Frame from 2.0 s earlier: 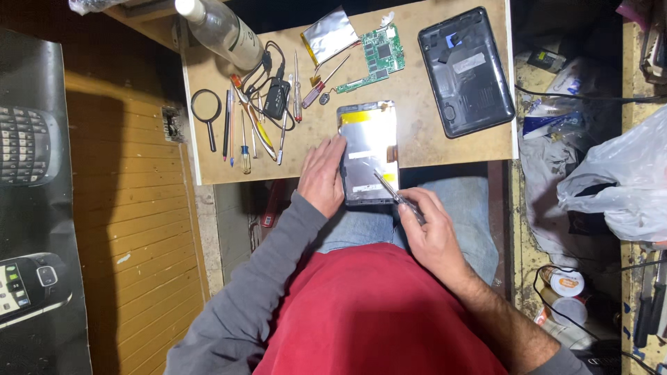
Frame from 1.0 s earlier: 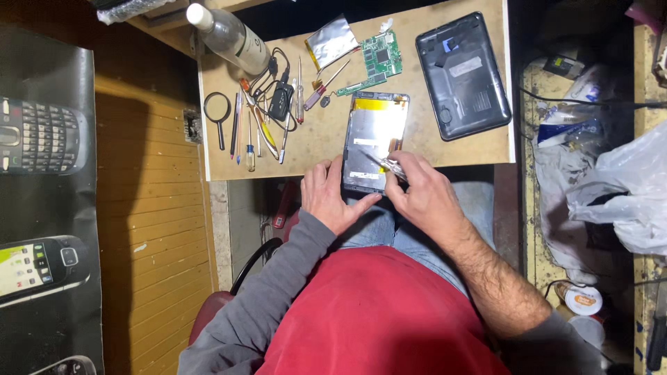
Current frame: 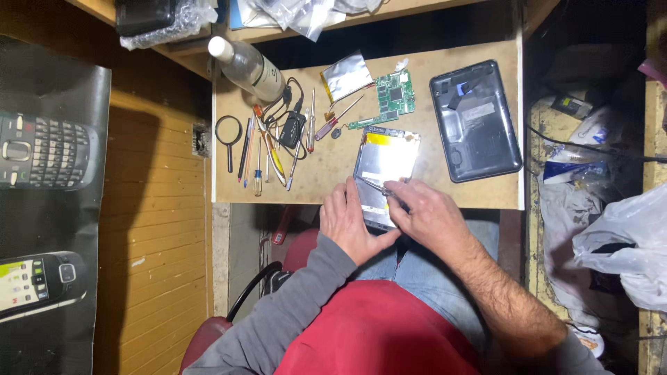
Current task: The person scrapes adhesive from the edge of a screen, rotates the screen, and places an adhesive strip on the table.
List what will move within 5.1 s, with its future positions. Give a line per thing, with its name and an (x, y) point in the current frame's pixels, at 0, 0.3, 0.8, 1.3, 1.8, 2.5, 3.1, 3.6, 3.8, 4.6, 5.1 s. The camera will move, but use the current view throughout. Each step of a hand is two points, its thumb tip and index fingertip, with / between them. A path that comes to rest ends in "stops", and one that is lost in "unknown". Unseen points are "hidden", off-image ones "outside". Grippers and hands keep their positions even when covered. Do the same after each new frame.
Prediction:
metal tweezers: (381, 190) (389, 184) (397, 161) (392, 167) (383, 175) (381, 174) (374, 177) stops
left hand: (401, 234)/(351, 178) (381, 198)/(354, 162) (362, 144)/(362, 132) (347, 158)/(357, 151) (378, 211)/(348, 172) (380, 223)/(347, 174) (357, 199)/(349, 181) (364, 205)/(349, 178) stops
right hand: (383, 198)/(384, 186) (391, 194)/(391, 184) (400, 173)/(401, 164) (401, 168)/(405, 158) (385, 183)/(383, 175) (385, 182)/(382, 173) (383, 183)/(376, 176) (384, 189)/(380, 182) (386, 191)/(379, 182) (383, 193)/(376, 183) (375, 186)/(370, 179)

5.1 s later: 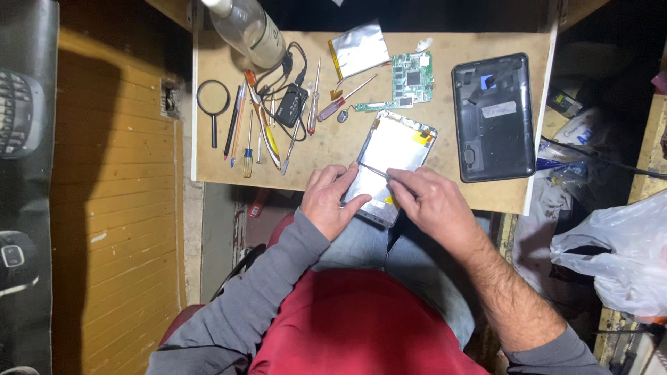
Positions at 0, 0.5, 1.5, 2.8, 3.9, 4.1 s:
left hand: (368, 198)/(355, 165) (388, 139)/(398, 127) (357, 165)/(354, 159) stops
right hand: (388, 183)/(383, 174) (390, 185)/(389, 178) (383, 188)/(386, 182) (379, 193)/(383, 186) stops

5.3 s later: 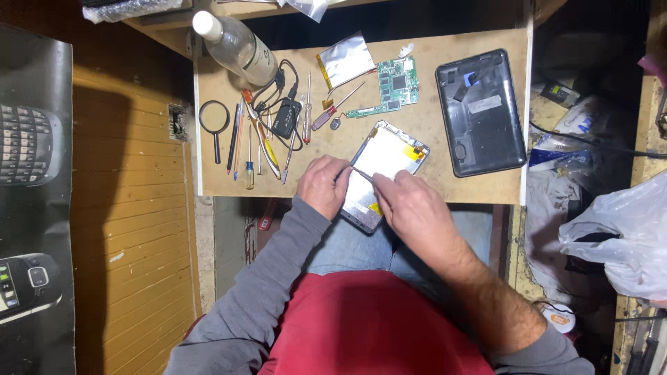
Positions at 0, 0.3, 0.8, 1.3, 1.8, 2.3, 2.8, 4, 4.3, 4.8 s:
silver-backed tablet screen: (380, 175) (380, 176) (384, 174) (385, 172) (384, 172) (384, 173) (384, 174) (366, 168) stops
metal tweezers: (370, 179) (392, 175) (420, 134) (414, 126) (409, 119) (410, 119) (408, 119) (398, 126) (393, 123) (389, 124)
black tablet back cover: (480, 112) (480, 112) (480, 112) (480, 112) (480, 112) (480, 112) (480, 112) (468, 116) (463, 120) (463, 120)
left hand: (349, 168)/(350, 167) (347, 169)/(349, 166) (394, 175)/(370, 144) (404, 193)/(366, 137) (400, 196)/(367, 141) (400, 193)/(366, 141) (401, 195)/(367, 138) (370, 203)/(351, 141) (365, 202)/(357, 138) (365, 203)/(359, 138)
right hand: (378, 192)/(377, 184) (395, 188)/(394, 176) (434, 134)/(432, 129) (428, 125)/(424, 118) (420, 112)/(417, 113) (421, 114)/(416, 112) (420, 116)/(413, 114) (414, 125)/(413, 121) (416, 111)/(410, 112) (410, 111)/(408, 115)

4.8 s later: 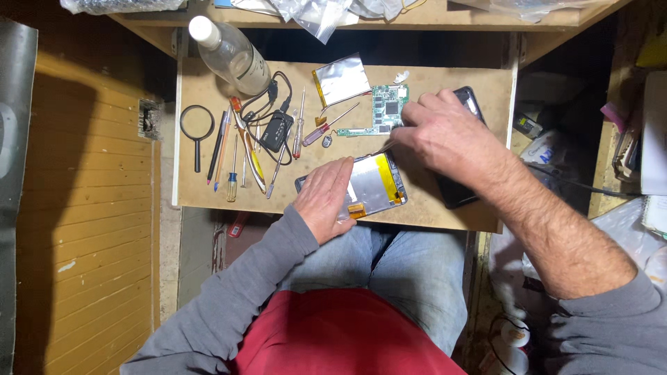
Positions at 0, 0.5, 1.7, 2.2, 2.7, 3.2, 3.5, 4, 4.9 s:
metal tweezers: (385, 148) (384, 141) (373, 144) (374, 142) (373, 144) (367, 145) (361, 146) (368, 133) (380, 197)
left hand: (352, 223)/(352, 158) (351, 223)/(351, 160) (352, 223)/(351, 160) (353, 226)/(343, 160) (350, 229)/(339, 154) (324, 231)/(305, 166) (326, 234)/(307, 167) (331, 227)/(309, 160) (323, 165)/(334, 160)
right hand: (406, 138)/(403, 141) (393, 130)/(394, 133) (371, 125)/(382, 131) (383, 135)/(375, 143) (380, 142)/(377, 147) (368, 145)/(371, 148) (365, 143)/(360, 140) (386, 145)/(388, 135) (391, 205)/(388, 195)

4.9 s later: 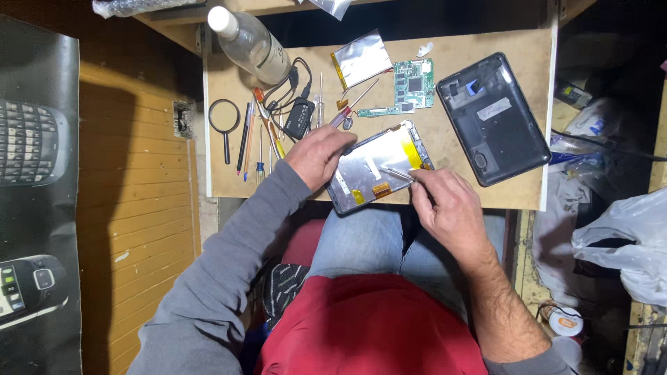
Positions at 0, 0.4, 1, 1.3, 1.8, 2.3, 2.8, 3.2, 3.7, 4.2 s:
metal tweezers: (402, 176) (404, 174) (394, 176) (392, 175) (380, 180) (380, 178) (392, 178) (420, 197) (459, 219) (462, 219)
small black adhesive strip: hidden hidden hidden hidden hidden hidden (327, 149) (346, 134) (454, 101) hidden
left hand: (343, 149)/(353, 142) (350, 154)/(354, 153) (341, 157)/(346, 156) (342, 156)/(342, 159) (343, 157)/(341, 158) (337, 165)/(339, 155) (331, 156)/(332, 150) (341, 139)/(346, 132) (457, 96)/(453, 96) (456, 93)/(453, 104)
right hand: (414, 184)/(410, 173) (416, 183)/(412, 173) (408, 184)/(405, 174) (405, 185)/(402, 175) (394, 185)/(385, 165) (396, 185)/(383, 164) (403, 187)/(393, 160) (423, 199)/(415, 177) (465, 223)/(460, 199) (468, 226)/(463, 202)

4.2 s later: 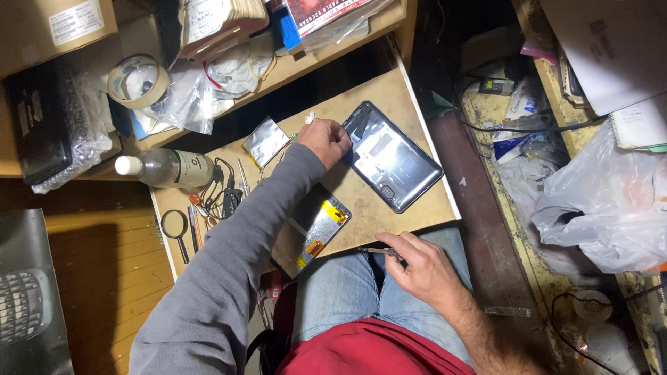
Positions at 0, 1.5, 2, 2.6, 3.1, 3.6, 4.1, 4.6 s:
silver-backed tablet screen: (312, 229) (304, 229) (301, 237) (305, 236) (307, 234) (311, 234) (301, 240) (321, 237)
metal tweezers: (385, 251) (286, 225) (276, 221) (273, 223) (282, 222) (286, 218) (285, 219) (373, 228)
left hand: (346, 143)/(347, 152) (299, 280)/(252, 239) (298, 279)/(253, 238) (276, 244)/(266, 230) (276, 230)/(275, 231) (282, 229)/(280, 227) (267, 235)/(270, 232) (308, 181)/(303, 180)
right hand: (394, 255)/(379, 236) (304, 226)/(296, 219) (288, 217)/(281, 212) (287, 221)/(282, 215) (290, 226)/(288, 214) (295, 224)/(288, 208) (293, 226)/(286, 211) (364, 233)/(364, 221)

